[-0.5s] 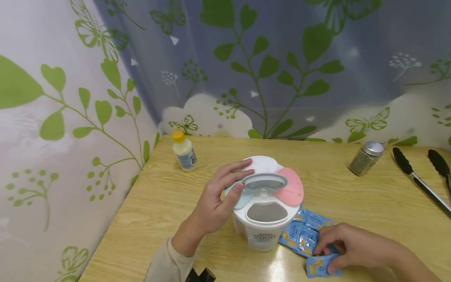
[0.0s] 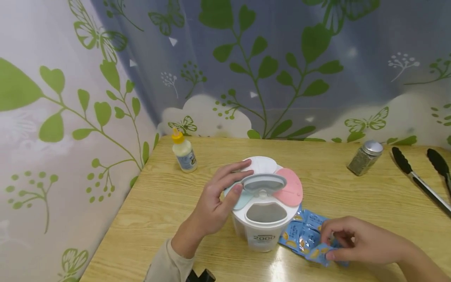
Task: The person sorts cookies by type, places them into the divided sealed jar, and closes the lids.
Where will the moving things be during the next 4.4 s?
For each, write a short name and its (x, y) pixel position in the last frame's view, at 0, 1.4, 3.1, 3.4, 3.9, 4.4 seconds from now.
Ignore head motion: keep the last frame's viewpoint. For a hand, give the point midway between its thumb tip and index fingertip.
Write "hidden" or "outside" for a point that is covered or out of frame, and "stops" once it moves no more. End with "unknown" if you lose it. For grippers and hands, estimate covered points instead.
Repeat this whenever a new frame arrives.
blue cookie packet: (322, 254) (297, 195) hidden hidden hidden hidden
right hand: (322, 244) (303, 195) (321, 225) (326, 232) (334, 238) (334, 240)

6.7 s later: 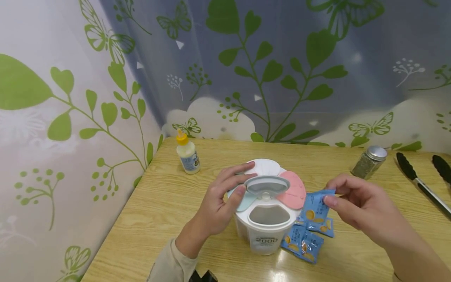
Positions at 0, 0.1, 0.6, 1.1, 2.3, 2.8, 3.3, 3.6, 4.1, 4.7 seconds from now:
blue cookie packet: (317, 207) (310, 205) (275, 206) hidden hidden hidden hidden hidden hidden hidden
blue cookie packet: (321, 226) (321, 226) (321, 226) (321, 226) (321, 226) (321, 226) (320, 225) (323, 228) (333, 225) (330, 226)
right hand: (322, 196) (316, 194) (286, 201) (289, 209) (319, 203) (311, 213) (311, 215) (313, 217) (324, 212) (327, 211)

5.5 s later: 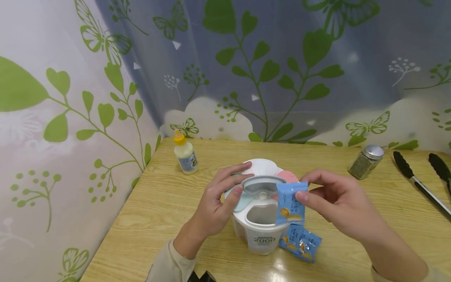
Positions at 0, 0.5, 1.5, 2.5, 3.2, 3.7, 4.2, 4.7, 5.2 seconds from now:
blue cookie packet: (291, 203) (280, 195) hidden hidden hidden hidden hidden hidden hidden
blue cookie packet: (299, 219) (299, 219) (299, 219) (299, 219) (300, 217) (303, 216) (311, 208) (322, 209) (316, 202)
right hand: (296, 192) (288, 192) (313, 192) (294, 199) (292, 209) (294, 202) (302, 195) (315, 194) (313, 185)

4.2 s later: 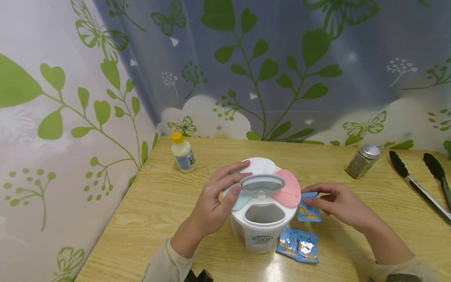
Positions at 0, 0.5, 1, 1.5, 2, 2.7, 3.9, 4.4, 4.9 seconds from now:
blue cookie packet: (309, 207) (320, 208) (314, 201) (276, 198) (271, 204) hidden hidden hidden hidden
right hand: (300, 194) (312, 193) (311, 184) (278, 188) (273, 198) (297, 199) (286, 230) stops

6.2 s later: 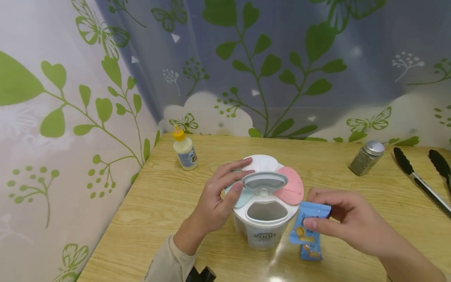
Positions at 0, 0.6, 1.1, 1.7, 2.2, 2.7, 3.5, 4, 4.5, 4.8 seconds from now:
blue cookie packet: (309, 223) (285, 195) (280, 200) (259, 217) stops
blue cookie packet: (311, 248) (311, 248) (311, 248) (311, 248) (311, 248) (311, 248) (311, 246) (312, 246) (315, 242) (321, 237)
right hand: (305, 219) (281, 197) (276, 200) (285, 200) (311, 209) (310, 222) (305, 232) (305, 226) (309, 222) (315, 218)

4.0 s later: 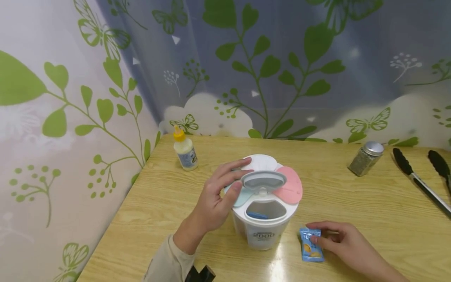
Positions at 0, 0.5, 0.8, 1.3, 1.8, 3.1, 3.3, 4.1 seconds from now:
blue cookie packet: (311, 245) (314, 242) (320, 236) (322, 225) (308, 204) (265, 208) (265, 208) hidden
right hand: (305, 226) (308, 222) (314, 218) (317, 208) (307, 189) (284, 182) (283, 178) unknown

